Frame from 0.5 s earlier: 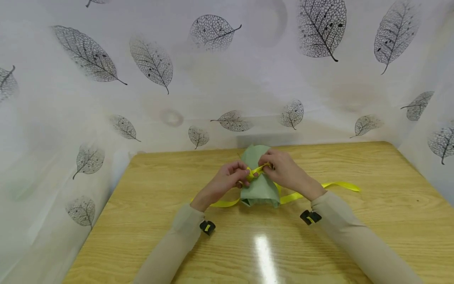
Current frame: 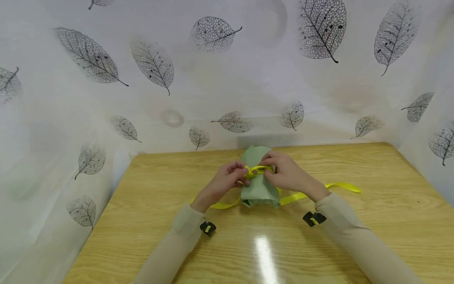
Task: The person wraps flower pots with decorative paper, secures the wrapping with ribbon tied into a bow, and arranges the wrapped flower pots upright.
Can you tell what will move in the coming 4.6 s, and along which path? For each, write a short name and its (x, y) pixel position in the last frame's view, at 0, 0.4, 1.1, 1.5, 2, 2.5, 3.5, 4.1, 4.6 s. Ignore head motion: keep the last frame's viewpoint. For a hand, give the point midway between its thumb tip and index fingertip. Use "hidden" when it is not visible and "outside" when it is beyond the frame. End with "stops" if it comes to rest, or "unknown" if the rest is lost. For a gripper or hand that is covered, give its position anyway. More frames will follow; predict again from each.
yellow ribbon: (253, 172) (255, 171) (258, 172) (260, 172) (260, 172) (262, 171) (262, 172) (265, 174) (265, 172)
left hand: (247, 172) (244, 170) (238, 174) (235, 175) (235, 176) (237, 168) (243, 165) (241, 169) (240, 168)
right hand: (261, 171) (265, 166) (277, 173) (280, 174) (283, 173) (277, 158) (279, 171) (285, 175) (289, 171)

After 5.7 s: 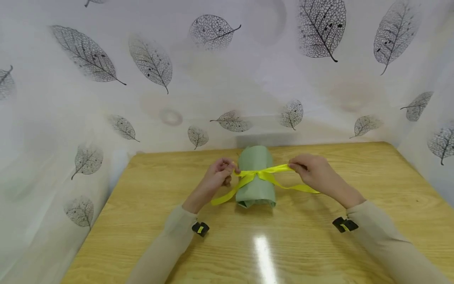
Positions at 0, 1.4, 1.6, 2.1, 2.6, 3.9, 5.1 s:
flower pot wrapped in green paper: (256, 177) (256, 177) (260, 177) (260, 177) (259, 177) (257, 166) (258, 168)
yellow ribbon: (260, 173) (262, 171) (263, 171) (263, 172) (262, 172) (259, 186) (259, 191)
left hand: (233, 167) (243, 175) (248, 179) (251, 185) (248, 184) (248, 174) (248, 178)
right hand: (289, 167) (281, 181) (276, 179) (277, 194) (281, 179) (267, 181) (269, 182)

